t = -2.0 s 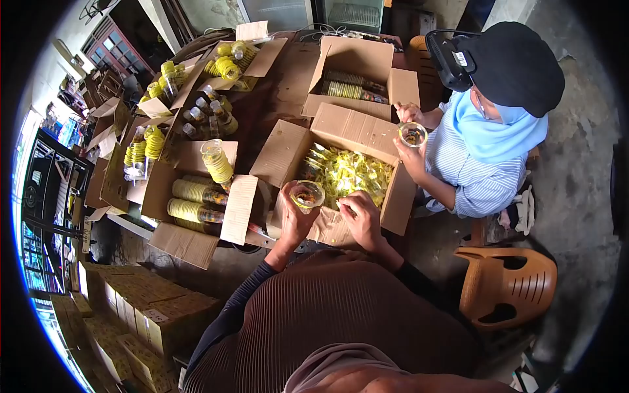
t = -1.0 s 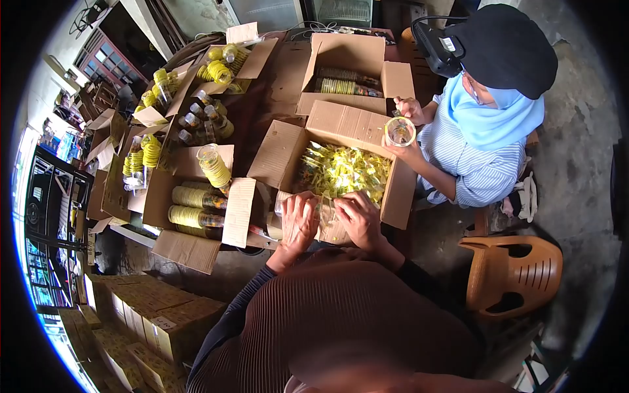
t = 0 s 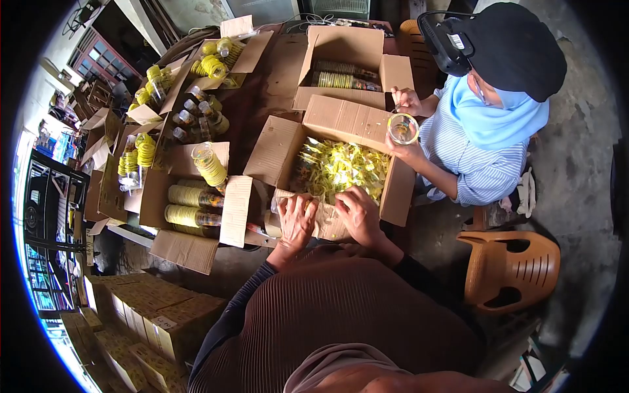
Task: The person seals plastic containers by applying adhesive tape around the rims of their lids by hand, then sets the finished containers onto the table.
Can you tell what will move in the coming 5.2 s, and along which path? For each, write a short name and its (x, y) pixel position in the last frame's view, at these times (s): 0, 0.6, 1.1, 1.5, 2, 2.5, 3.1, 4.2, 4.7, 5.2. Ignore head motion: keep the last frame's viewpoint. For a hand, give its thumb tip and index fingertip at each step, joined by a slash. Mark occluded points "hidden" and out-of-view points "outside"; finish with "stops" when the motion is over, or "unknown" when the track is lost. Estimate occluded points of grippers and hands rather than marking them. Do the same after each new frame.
clear plastic cup with yellow rim: (313, 209) (311, 198) (311, 199) (311, 199) (315, 202) (319, 199) (301, 199) (295, 213) (302, 222) (310, 216)
flat metal cutter blade: hidden hidden (327, 208) (330, 212) (339, 229) (339, 229) (339, 229) (365, 216) (352, 204) (320, 223)
left hand: (312, 209)/(315, 197) (319, 206)/(302, 185) (321, 208)/(308, 191) (320, 208)/(305, 186) (322, 215)/(318, 189) (325, 214)/(318, 188) (312, 205)/(298, 187) (313, 223)/(294, 198) (313, 228)/(297, 205) (308, 223)/(297, 201)
right hand: (338, 202)/(340, 196) (345, 198)/(346, 193) (337, 203)/(337, 198) (343, 210)/(343, 205) (340, 205)/(342, 198) (337, 195)/(340, 199) (340, 218)/(342, 199) (362, 203)/(367, 196) (357, 207)/(357, 197) (333, 223)/(333, 219)

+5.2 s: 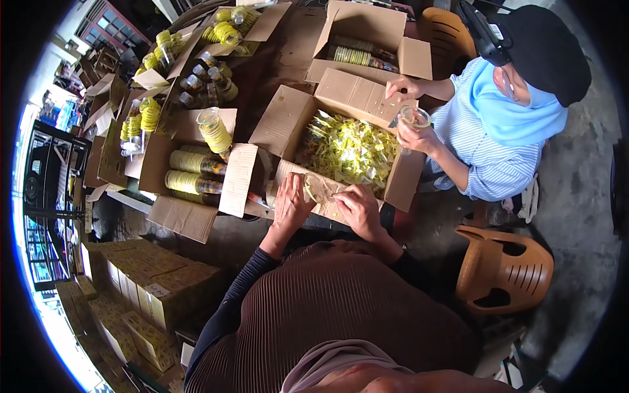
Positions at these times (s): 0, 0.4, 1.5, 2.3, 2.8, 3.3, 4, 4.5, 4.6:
clear plastic cup with yellow rim: (314, 191) (320, 187) (315, 191) (308, 179) (298, 173) (298, 170) (314, 166) (322, 174) (322, 177)
flat metal cutter blade: (329, 197) (333, 199) (323, 202) (270, 188) (258, 175) (308, 165) (374, 188) hidden hidden
left hand: (312, 198)/(303, 174) (318, 194)/(309, 171) (320, 204)/(317, 184) (305, 190)/(319, 167) (291, 187)/(310, 165) (297, 190)/(308, 162) (317, 182)/(317, 151) (324, 190)/(324, 157) (323, 193)/(326, 166)
right hand: (337, 200)/(338, 196) (338, 202)/(339, 198) (337, 201)/(339, 198) (337, 189)/(338, 188) (330, 183)/(332, 183) (350, 179)/(353, 176) (385, 191)/(396, 190) (369, 182)/(374, 176) (355, 177)/(354, 171)

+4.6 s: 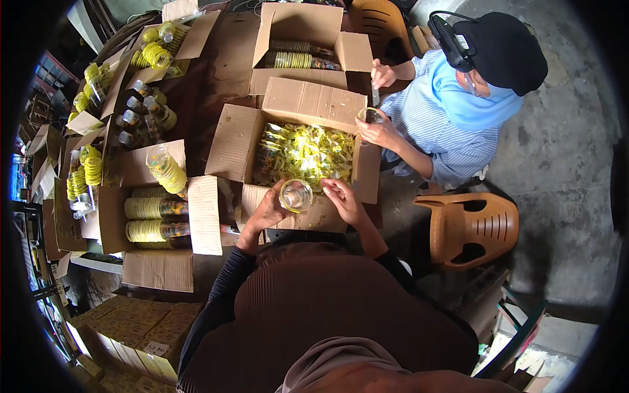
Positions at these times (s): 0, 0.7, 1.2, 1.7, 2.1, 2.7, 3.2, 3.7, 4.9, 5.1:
clear plastic cup with yellow rim: (295, 196) (280, 199) (278, 190) (290, 177) (282, 188) (274, 200) (289, 206) (333, 237) (403, 300) (405, 300)
flat metal cutter blade: hidden hidden hidden hidden hidden (358, 202) (342, 202) (363, 238) (410, 308) (418, 314)
left hand: (300, 211)/(296, 183) (280, 217)/(286, 189) (289, 206)/(280, 174) (299, 185)/(277, 156) (299, 198)/(273, 163) (263, 196)/(269, 185) (280, 201)/(289, 193) (333, 233)/(339, 225) (399, 298)/(410, 296) (402, 297)/(413, 295)
right hand: (326, 187)/(323, 180) (300, 190)/(298, 195) (317, 173)/(322, 170) (311, 175)/(309, 173) (321, 174)/(322, 167) (346, 199)/(360, 197) (345, 214)/(352, 209) (369, 246)/(374, 244) (411, 310)/(414, 308) (418, 317)/(421, 316)

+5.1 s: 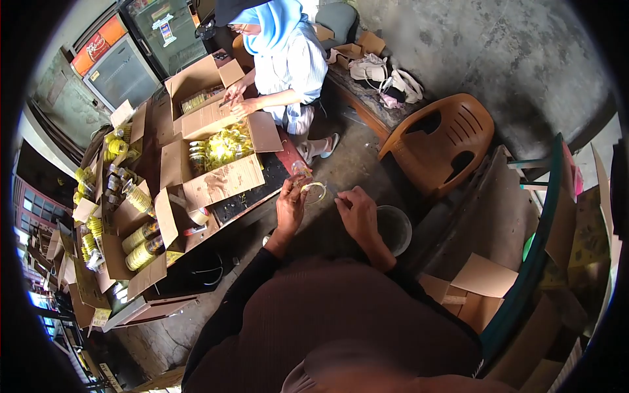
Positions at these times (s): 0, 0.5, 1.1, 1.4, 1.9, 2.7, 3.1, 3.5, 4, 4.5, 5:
clear plastic cup with yellow rim: (310, 188) (306, 194) (263, 183) (228, 175) (193, 165) (192, 161) (198, 157) (195, 160) (192, 166) (201, 166) (204, 156)
flat metal cutter blade: (334, 194) (332, 201) (304, 192) (268, 177) (245, 154) (259, 153) (259, 155) (261, 153) (258, 155) (254, 150) (254, 150)
left hand: (304, 186)/(310, 176) (301, 196)/(306, 184) (252, 178)/(255, 174) (216, 171)/(224, 168) (182, 162)/(192, 160) (182, 160)/(189, 158) (189, 156)/(196, 154) (186, 157)/(194, 157) (184, 163)/(191, 162) (191, 164)/(196, 164) (200, 155)/(196, 151)
right hand: (339, 198)/(342, 194) (333, 205)/(336, 202) (308, 197)/(311, 195) (275, 181)/(277, 177) (248, 157)/(249, 150) (260, 157)/(266, 150) (262, 154)/(266, 152) (261, 158)/(264, 157) (254, 157)/(260, 157) (245, 145)/(250, 144) (210, 142)/(211, 144)

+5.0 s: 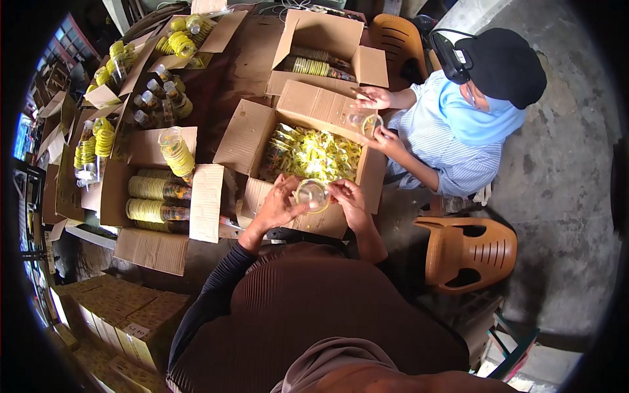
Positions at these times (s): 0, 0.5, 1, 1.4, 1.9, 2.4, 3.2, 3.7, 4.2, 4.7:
clear plastic cup with yellow rim: (312, 196) (297, 183) (283, 187) (288, 197) (301, 193) (363, 240) (400, 306) (401, 304) (397, 309) (395, 308)
left hand: (310, 197)/(303, 178) (308, 193)/(289, 162) (294, 198)/(276, 163) (297, 210)/(284, 173) (309, 201)/(294, 172) (373, 254)/(364, 221) (395, 319)/(411, 302) (399, 314)/(408, 297) (393, 320)/(405, 306) (390, 321)/(404, 306)
right hand: (329, 184)/(327, 184) (323, 179)/(323, 180) (319, 181)/(312, 181) (309, 200)/(308, 199) (322, 221)/(322, 222) (400, 264)/(406, 263) (413, 302)/(411, 299) (417, 304)/(412, 302) (405, 304)/(405, 303) (406, 300)/(403, 301)

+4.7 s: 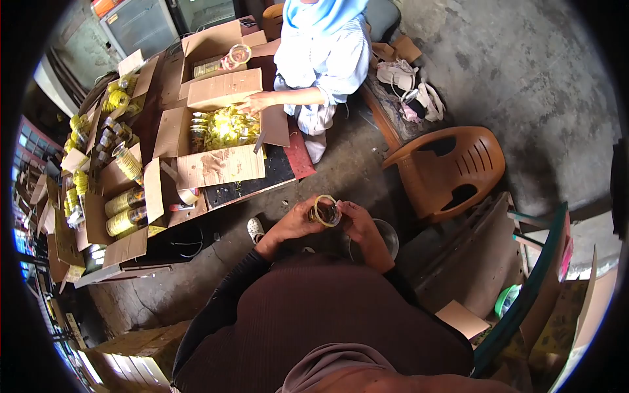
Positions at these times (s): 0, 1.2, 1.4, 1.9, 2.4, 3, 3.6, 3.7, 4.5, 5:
clear plastic cup with yellow rim: (326, 211) (200, 157) (141, 142) (109, 144) (120, 152) (121, 154) (110, 136) (124, 120) (236, 110) hidden
stack of yellow-rimmed plastic cups: (129, 164) (129, 164) (129, 164) (129, 164) (129, 164) (129, 165) (117, 153) (126, 143) (226, 144) (269, 164)
left hand: (325, 226)/(330, 201) (209, 164)/(197, 148) (148, 143)/(129, 135) (115, 142)/(102, 137) (134, 155)/(112, 147) (136, 157)/(110, 151) (126, 155)/(106, 149) (133, 151)/(117, 136) (223, 155)/(218, 135) (257, 152)/(266, 159)
right hand: (340, 200)/(339, 203) (289, 181)/(292, 178) (260, 167)/(262, 163) (232, 160)/(235, 155) (234, 163)/(237, 159) (228, 166)/(230, 162) (208, 158)/(208, 154) (194, 141)/(193, 135) (249, 107)/(251, 85) (272, 169)/(266, 144)

